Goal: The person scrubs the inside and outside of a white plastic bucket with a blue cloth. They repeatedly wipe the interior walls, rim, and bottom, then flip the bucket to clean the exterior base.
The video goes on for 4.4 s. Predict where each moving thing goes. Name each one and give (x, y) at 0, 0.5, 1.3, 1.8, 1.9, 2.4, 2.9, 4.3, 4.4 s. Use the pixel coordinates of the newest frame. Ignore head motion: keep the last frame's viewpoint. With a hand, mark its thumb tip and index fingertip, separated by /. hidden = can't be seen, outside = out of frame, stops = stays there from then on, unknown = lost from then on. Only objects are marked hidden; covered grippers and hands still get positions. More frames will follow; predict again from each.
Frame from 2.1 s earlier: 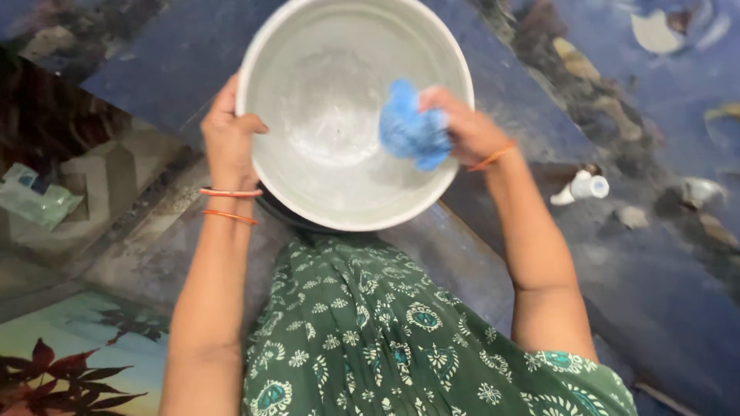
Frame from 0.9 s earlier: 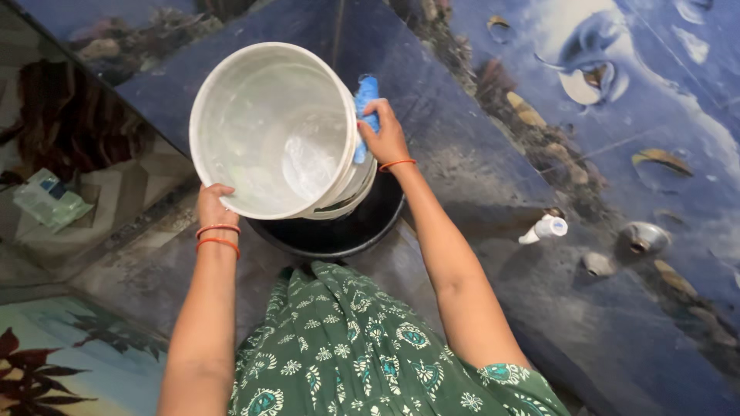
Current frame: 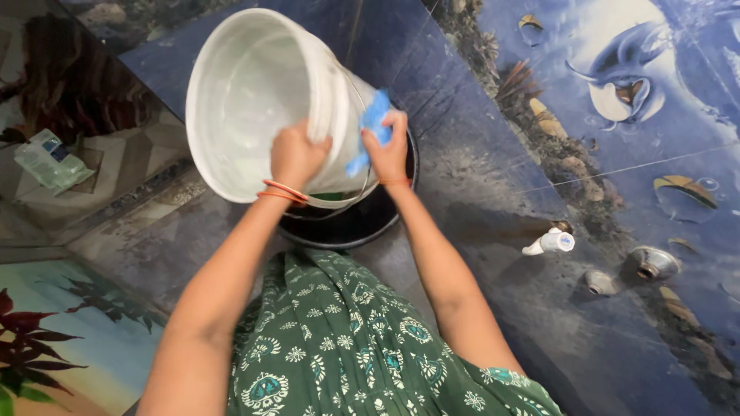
white plastic bucket: (283, 110) (291, 100) (354, 117) (342, 114) (340, 112) (341, 113) (360, 120) (338, 117) (341, 119)
blue cloth: (372, 127) (402, 158) (467, 106) (446, 103) (441, 102) (412, 97) (368, 90) (317, 104) (303, 79)
left hand: (329, 137)/(322, 124) (301, 105)/(294, 89) (296, 101)/(292, 90) (248, 88)/(252, 85) (241, 88)/(248, 85) (245, 127)/(262, 136) (274, 154)/(275, 162) (286, 86)/(269, 49) (286, 93)/(269, 57)
right hand: (365, 133)/(384, 127) (399, 158)/(414, 154) (472, 100)/(479, 103) unknown

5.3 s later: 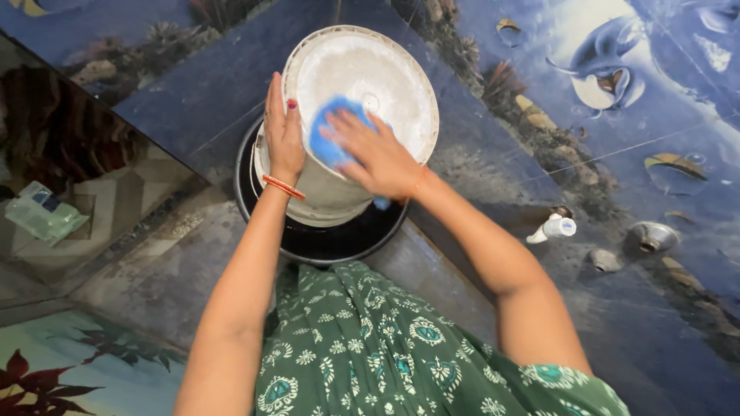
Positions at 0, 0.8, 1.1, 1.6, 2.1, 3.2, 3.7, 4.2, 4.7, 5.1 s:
blue cloth: (338, 131) (340, 123) (378, 43) (353, 36) (391, 41) (391, 48) (385, 46) (360, 36) (380, 43) (347, 38)
left hand: (294, 101)/(277, 73) (302, 109)/(283, 73) (305, 111)/(286, 74) (309, 113)/(289, 74) (308, 113)/(288, 73) (311, 113)/(295, 73) stops
right hand: (345, 167)/(327, 129) (342, 160)/(334, 122) (364, 66)/(374, 33) (344, 57)/(348, 25) (379, 61)/(389, 32) (377, 66)/(390, 38) (372, 66)/(382, 36) (347, 61)/(355, 27) (366, 63)/(376, 31) (338, 65)/(345, 31)

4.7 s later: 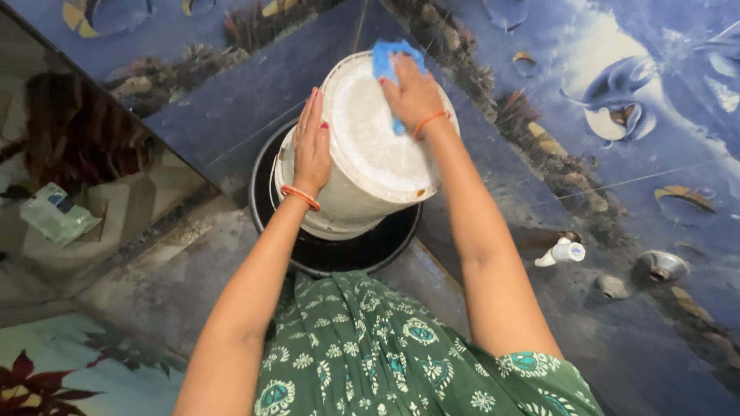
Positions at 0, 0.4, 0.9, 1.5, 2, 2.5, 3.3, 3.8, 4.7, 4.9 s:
blue cloth: (394, 65) (363, 60) (391, 89) (422, 103) (425, 118) (408, 127) (414, 124) (426, 114) (400, 108) (411, 102)
right hand: (380, 83)/(390, 53) (355, 85)/(361, 54) (381, 113)/(388, 84) (409, 117)/(421, 91) (410, 138)/(422, 109) (396, 151)/(407, 118) (401, 147)/(410, 112) (410, 135)/(420, 103) (389, 133)/(398, 100) (398, 120)/(407, 88)

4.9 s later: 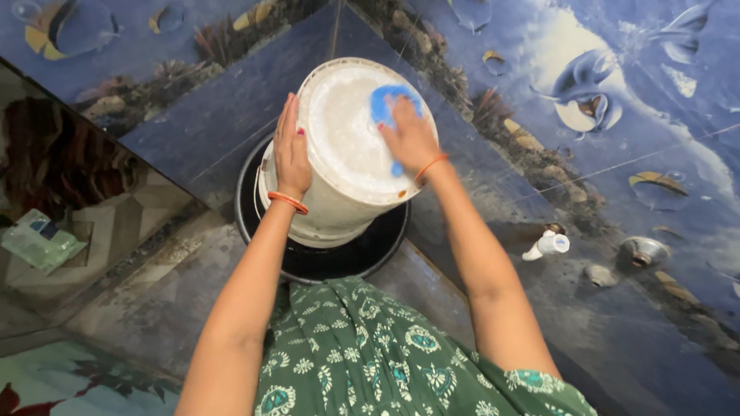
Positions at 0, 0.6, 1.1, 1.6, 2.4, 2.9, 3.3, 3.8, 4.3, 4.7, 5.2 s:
blue cloth: (393, 106) (352, 112) (378, 91) (364, 77) (369, 87) (337, 139) (361, 162) (347, 147) (338, 118) (390, 81) (407, 123)
right hand: (380, 125)/(388, 92) (345, 140)/(347, 106) (363, 111)/(375, 80) (351, 96)/(361, 64) (358, 112)/(363, 81) (343, 170)/(332, 132) (366, 193)/(352, 156) (350, 177)/(339, 137) (337, 153)/(330, 115) (377, 100)/(384, 72) (394, 145)/(400, 115)

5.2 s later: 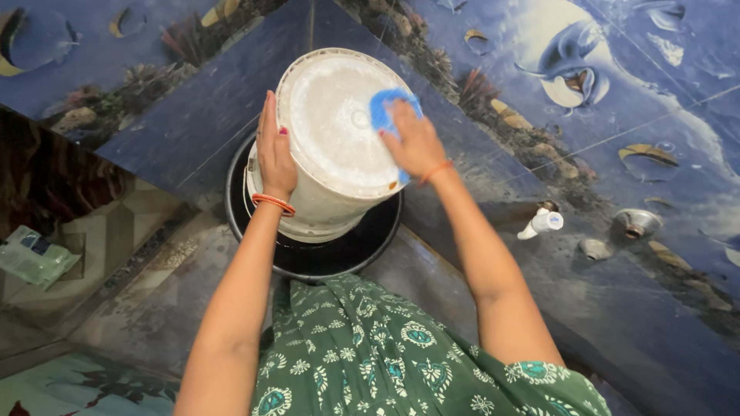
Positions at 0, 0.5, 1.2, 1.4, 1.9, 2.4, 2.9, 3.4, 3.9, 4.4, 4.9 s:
blue cloth: (392, 112) (383, 123) (399, 92) (370, 121) (389, 101) (378, 96) (338, 59) (375, 65) (313, 79) (405, 102) (362, 86)
right hand: (380, 137)/(384, 105) (374, 151)/(378, 118) (384, 112)/(393, 81) (362, 147)/(366, 111) (375, 123)/(382, 88) (365, 121)/(370, 87) (330, 79)/(333, 50) (366, 83)/(374, 58) (310, 106)/(314, 71) (394, 123)/(404, 94) (349, 112)/(355, 80)

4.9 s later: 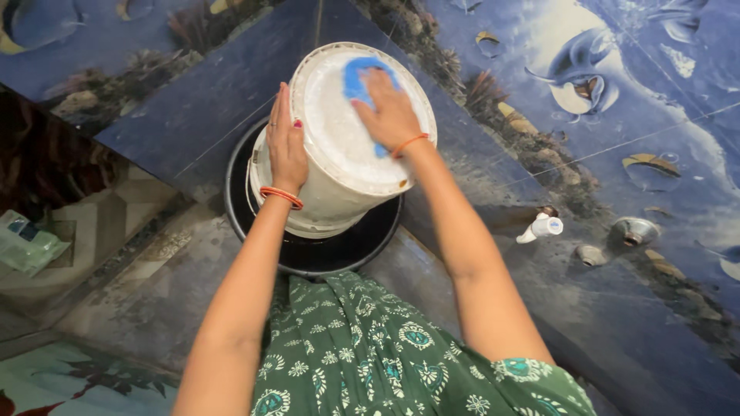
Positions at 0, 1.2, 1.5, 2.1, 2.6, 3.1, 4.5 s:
blue cloth: (367, 81) (404, 74) (341, 129) (329, 124) (407, 134) (405, 110) (354, 117)
right hand: (353, 107)/(359, 74) (392, 94)/(402, 66) (339, 163)/(334, 124) (335, 161)/(322, 123) (394, 161)/(401, 128) (388, 133)/(395, 101) (352, 151)/(351, 115)

